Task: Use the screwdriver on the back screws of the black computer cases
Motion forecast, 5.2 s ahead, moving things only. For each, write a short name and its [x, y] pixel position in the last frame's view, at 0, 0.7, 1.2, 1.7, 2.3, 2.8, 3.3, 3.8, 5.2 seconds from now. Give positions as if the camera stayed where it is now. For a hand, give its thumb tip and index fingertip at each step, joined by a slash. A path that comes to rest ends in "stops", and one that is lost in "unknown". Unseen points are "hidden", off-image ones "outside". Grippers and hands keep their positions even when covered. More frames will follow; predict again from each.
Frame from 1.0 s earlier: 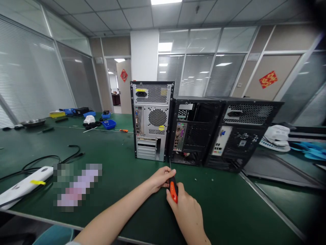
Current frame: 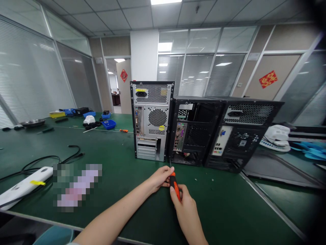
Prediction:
left hand: [176, 166]/[171, 174] [177, 167]/[172, 174] [177, 168]/[177, 176] [177, 167]/[179, 177] [177, 173]/[179, 177] [173, 176]/[178, 177] [173, 176]/[177, 176] [173, 176]/[177, 175] [180, 176]/[176, 177]
right hand: [172, 187]/[172, 190] [176, 185]/[174, 191] [182, 184]/[179, 197] [178, 187]/[172, 196] [178, 189]/[173, 196] [173, 195]/[175, 198] [174, 198]/[178, 197] [173, 196]/[176, 203] [170, 194]/[175, 185]

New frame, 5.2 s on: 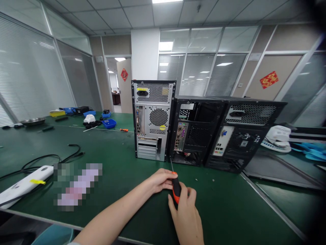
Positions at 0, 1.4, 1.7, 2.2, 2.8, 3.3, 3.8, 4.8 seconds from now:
left hand: [181, 176]/[176, 177] [182, 175]/[176, 178] [181, 175]/[178, 180] [181, 174]/[178, 180] [180, 172]/[176, 180] [180, 172]/[177, 179] [178, 171]/[180, 179] [175, 172]/[180, 180]
right hand: [171, 194]/[175, 185] [170, 189]/[176, 194] [168, 188]/[176, 192] [171, 186]/[177, 195] [177, 184]/[176, 193] [179, 183]/[175, 194] [180, 183]/[173, 196] [178, 186]/[175, 190]

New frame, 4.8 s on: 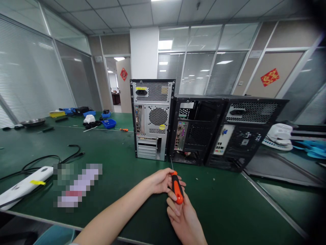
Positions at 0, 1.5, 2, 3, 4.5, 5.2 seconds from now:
left hand: [175, 172]/[180, 179] [174, 171]/[178, 177] [178, 170]/[177, 177] [180, 171]/[175, 178] [180, 168]/[170, 177] [180, 169]/[173, 177]
right hand: [178, 185]/[175, 190] [179, 187]/[173, 191] [173, 195]/[179, 185] [172, 192]/[172, 185] [171, 188]/[173, 189] [172, 186]/[175, 190]

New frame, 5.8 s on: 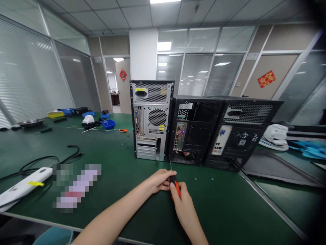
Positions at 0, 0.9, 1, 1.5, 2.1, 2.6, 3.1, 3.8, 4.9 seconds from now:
left hand: [178, 172]/[173, 177] [177, 172]/[174, 178] [177, 172]/[174, 178] [177, 173]/[174, 177] [176, 172]/[180, 180] [175, 173]/[180, 180] [175, 174]/[179, 179] stops
right hand: [172, 183]/[173, 189] [178, 181]/[174, 193] [179, 182]/[173, 194] [179, 182]/[172, 195] [178, 186]/[171, 189] [177, 187]/[172, 189] [176, 189]/[174, 191] [175, 188]/[172, 188] [171, 190]/[174, 186]

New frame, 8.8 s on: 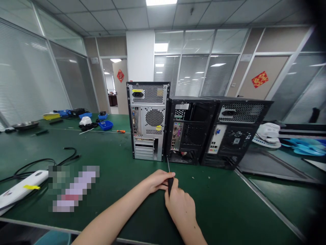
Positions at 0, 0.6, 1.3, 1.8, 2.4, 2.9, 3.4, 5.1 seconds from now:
orange and black screwdriver: [170, 182] [171, 182] [172, 182] [172, 182] [171, 180] [173, 181] [202, 180] [217, 183]
small silver screw: [208, 177] [208, 177] [208, 177] [208, 177] [208, 177] [208, 177] hidden [186, 155]
left hand: [178, 173]/[174, 181] [177, 172]/[173, 179] [178, 172]/[173, 180] [178, 172]/[173, 181] [177, 171]/[172, 179] [178, 170]/[174, 182] [182, 174]/[180, 178] [190, 162]/[185, 160]
right hand: [171, 189]/[172, 184] [172, 188]/[173, 183] [171, 186]/[172, 185] [170, 185]/[171, 185] [169, 184]/[171, 185] [173, 187]/[175, 190] [206, 187]/[204, 180] [225, 188]/[217, 181]

